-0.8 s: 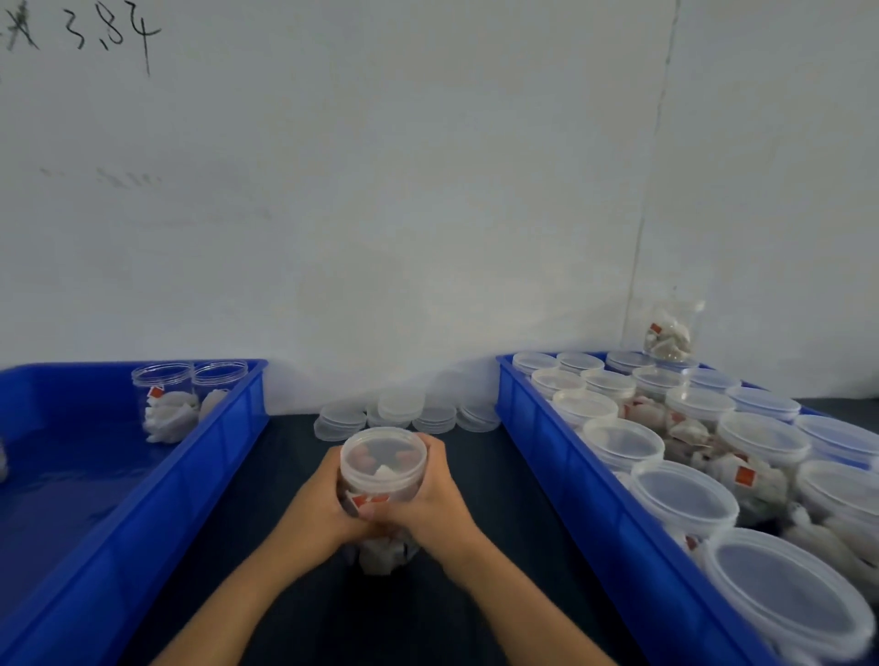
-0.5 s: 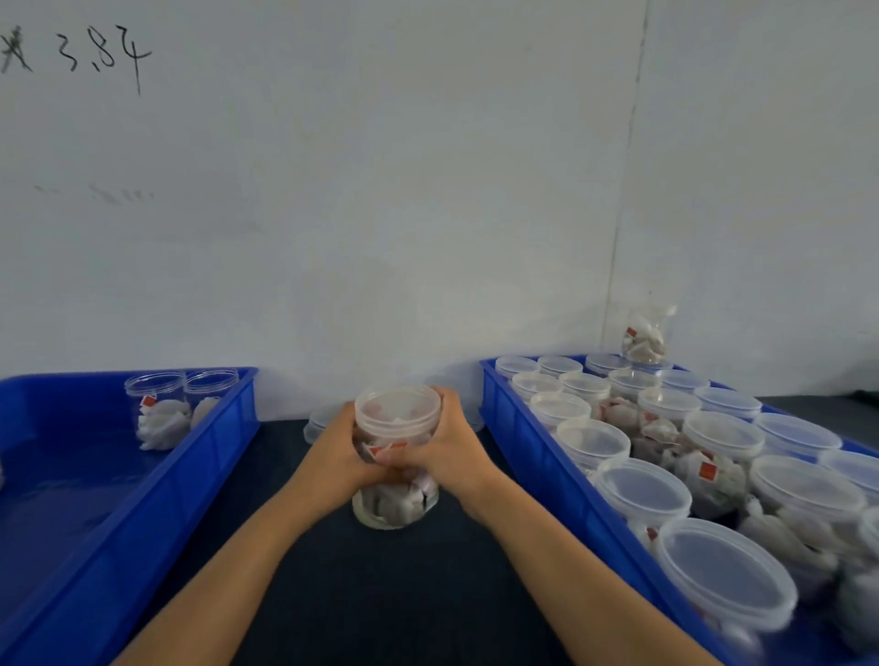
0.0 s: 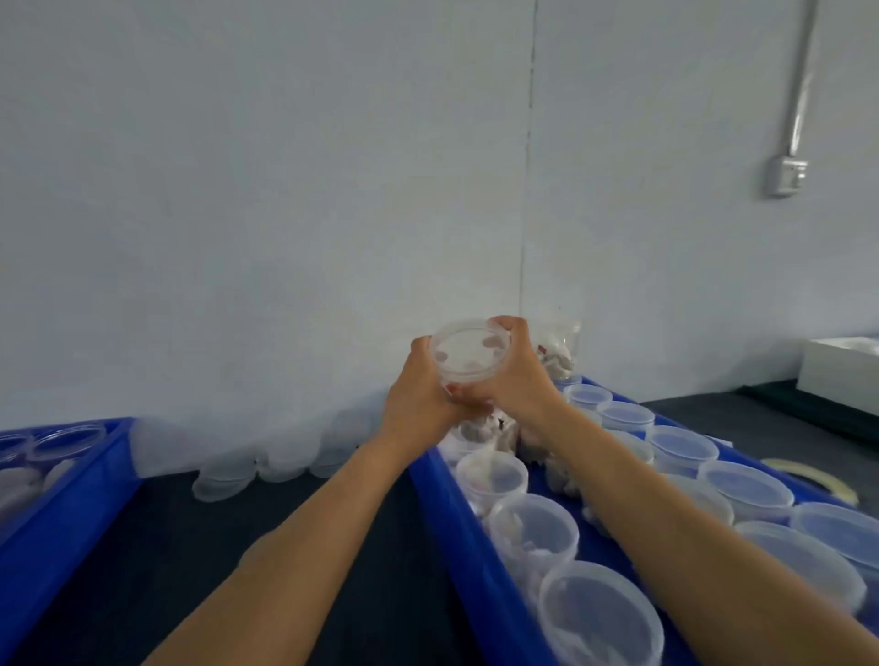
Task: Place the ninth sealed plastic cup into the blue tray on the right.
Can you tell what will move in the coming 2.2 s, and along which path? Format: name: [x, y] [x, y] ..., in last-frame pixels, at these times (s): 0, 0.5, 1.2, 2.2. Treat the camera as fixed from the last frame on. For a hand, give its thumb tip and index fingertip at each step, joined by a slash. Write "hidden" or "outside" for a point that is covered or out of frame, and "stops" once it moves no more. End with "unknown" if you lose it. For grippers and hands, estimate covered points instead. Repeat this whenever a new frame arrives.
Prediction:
clear lidded plastic cup with white packets: [470, 373] [527, 428] [525, 449] [493, 457]
left hand: [494, 411]/[457, 348] [533, 441]/[503, 397] [511, 436]/[503, 420] [291, 552]/[301, 540]
right hand: [443, 388]/[488, 324] [508, 424]/[544, 395] [501, 444]/[545, 421] [330, 553]/[308, 553]

